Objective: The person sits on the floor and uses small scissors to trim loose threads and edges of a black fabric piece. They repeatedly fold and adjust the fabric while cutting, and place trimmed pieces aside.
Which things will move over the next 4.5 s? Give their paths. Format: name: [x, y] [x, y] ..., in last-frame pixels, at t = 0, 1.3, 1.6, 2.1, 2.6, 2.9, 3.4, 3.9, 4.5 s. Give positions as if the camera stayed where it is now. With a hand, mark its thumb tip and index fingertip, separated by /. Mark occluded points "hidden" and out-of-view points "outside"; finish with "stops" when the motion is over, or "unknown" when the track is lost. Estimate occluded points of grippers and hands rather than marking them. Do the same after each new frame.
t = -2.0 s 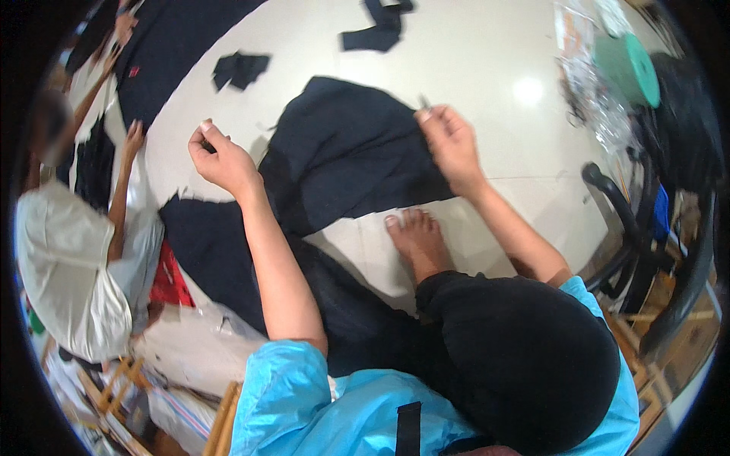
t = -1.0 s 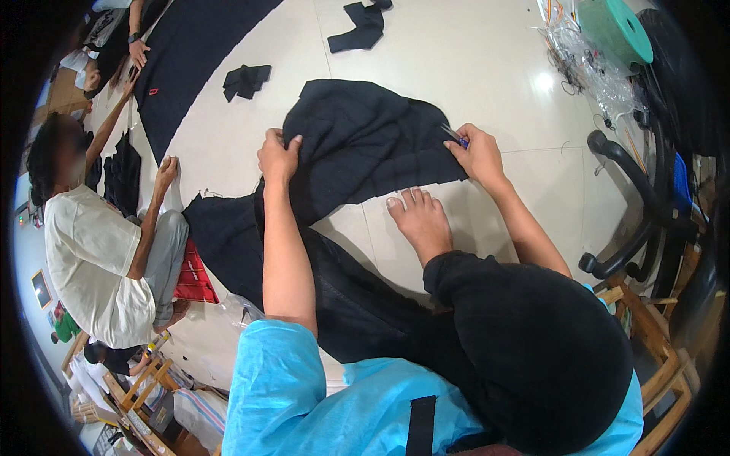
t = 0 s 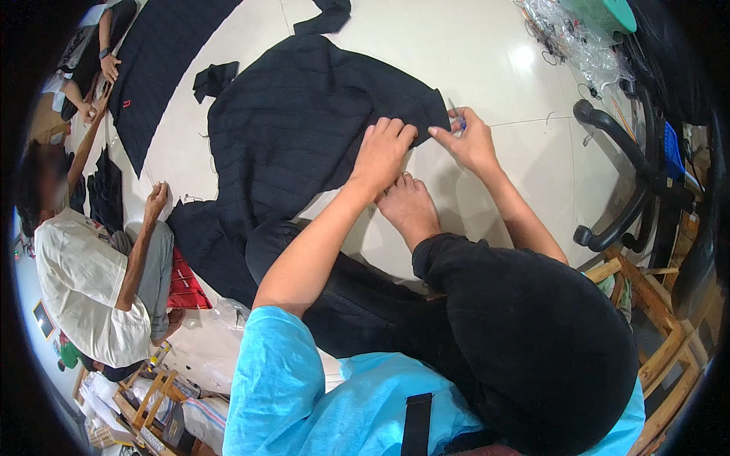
large black fabric piece: [302, 131] [310, 148] [303, 134] [296, 105] [286, 102] [275, 103] [234, 107] [183, 120] [290, 179]
small blue-handled scissors: [457, 116] [406, 74] [422, 69] [436, 102] [415, 99] [434, 84] outside outside [452, 98]
left hand: [412, 149]/[413, 136] [266, 104]/[229, 111] [208, 83]/[193, 81] [322, 131]/[316, 109] [298, 163]/[303, 144] [262, 169]/[260, 159] [247, 161]/[231, 144] [118, 261]/[105, 245] [328, 321]/[316, 290]
right hand: [437, 128]/[452, 119] [394, 84]/[406, 72] [397, 73]/[403, 79] [415, 106]/[438, 99] [402, 104]/[415, 108] [418, 77]/[421, 87] [265, 34]/outside outside [434, 111]/[446, 98]

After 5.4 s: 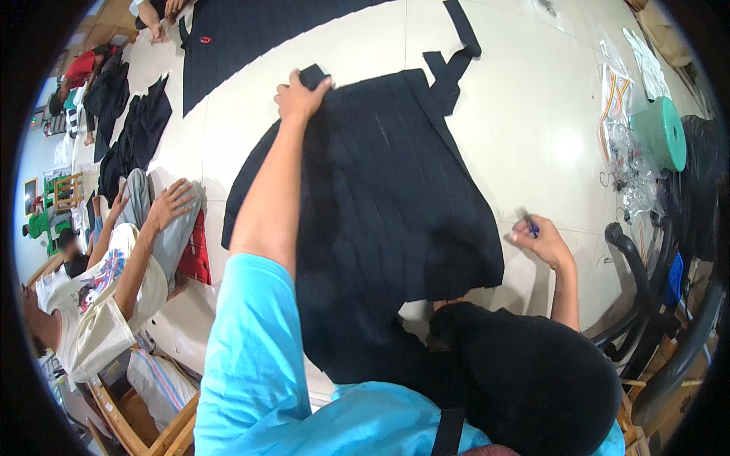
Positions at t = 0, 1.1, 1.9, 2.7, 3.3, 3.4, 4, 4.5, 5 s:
small blue-handled scissors: [529, 222] [524, 205] [511, 202] [501, 216] [507, 245] [506, 242] [505, 186] [523, 220] [488, 203]
small black fabric scrap: [313, 78] [308, 15] [160, 83] hidden hidden hidden hidden hidden hidden
black fabric strip: [456, 60] [332, 20] [172, 103] hidden hidden hidden hidden hidden hidden
left hand: [318, 83]/[296, 78] [337, 41]/[307, 6] [173, 79]/[154, 73] [469, 209]/[469, 171] [400, 143]/[375, 110] [401, 141]/[376, 110] [471, 226]/[475, 175] [457, 174]/[450, 149] [465, 190]/[468, 149]
right hand: [510, 241]/[519, 235] [509, 209]/[511, 208] [503, 207]/[505, 207] [490, 216]/[504, 212] [495, 244]/[506, 240] [495, 241]/[506, 237] [495, 191]/[506, 187] [512, 221]/[521, 221] [491, 190]/[479, 206]

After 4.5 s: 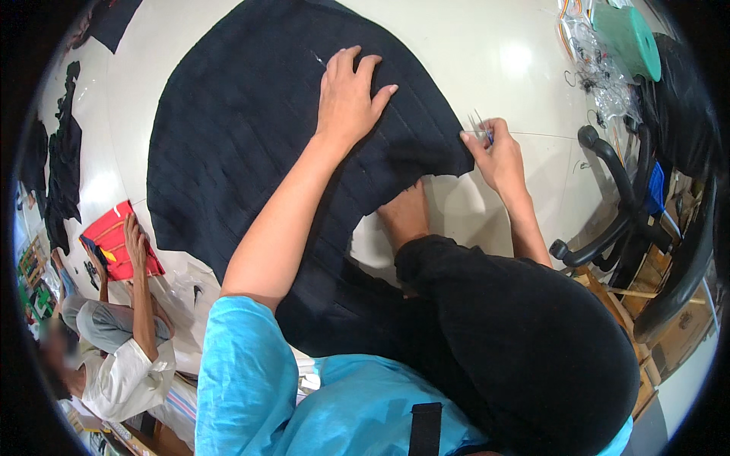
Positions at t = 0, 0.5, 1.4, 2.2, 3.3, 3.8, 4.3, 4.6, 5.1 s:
large black fabric piece: [291, 142] [284, 147] [282, 152] [284, 147] [287, 154] stops
small blue-handled scissors: [482, 130] [435, 115] [430, 108] [437, 115] [427, 103] [423, 98] [420, 93] [419, 91] [448, 80]
left hand: [390, 87]/[376, 59] [404, 104]/[399, 56] [405, 103]/[401, 56] [412, 80]/[405, 61] [406, 67]/[407, 62] [407, 67]/[406, 61] stops
right hand: [469, 132]/[479, 131] [437, 99]/[425, 120] [431, 94]/[426, 117] [437, 101]/[427, 122] [428, 89]/[419, 115] [423, 91]/[421, 114] [420, 89]/[423, 111] [420, 89]/[423, 110] [435, 83]/[434, 93]

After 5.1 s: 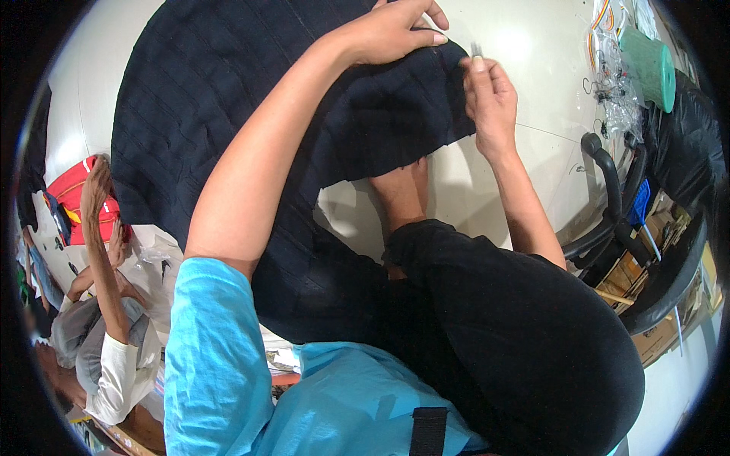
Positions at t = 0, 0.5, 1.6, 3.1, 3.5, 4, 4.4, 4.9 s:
large black fabric piece: [279, 120] [292, 123] [289, 114] [270, 115] [261, 115] [262, 115] [257, 114] [257, 116]
small blue-handled scissors: [477, 60] [479, 59] [517, 76] outside outside outside outside outside
left hand: [442, 38]/[437, 27] [434, 60]/[442, 39] [349, 12]/outside outside outside outside outside outside
right hand: [464, 61]/[456, 70] [449, 60]/[448, 66] [486, 79]/[491, 82] [413, 9]/[422, 12] outside/[433, 7] outside/[356, 17] outside/[359, 9] outside/[364, 9]

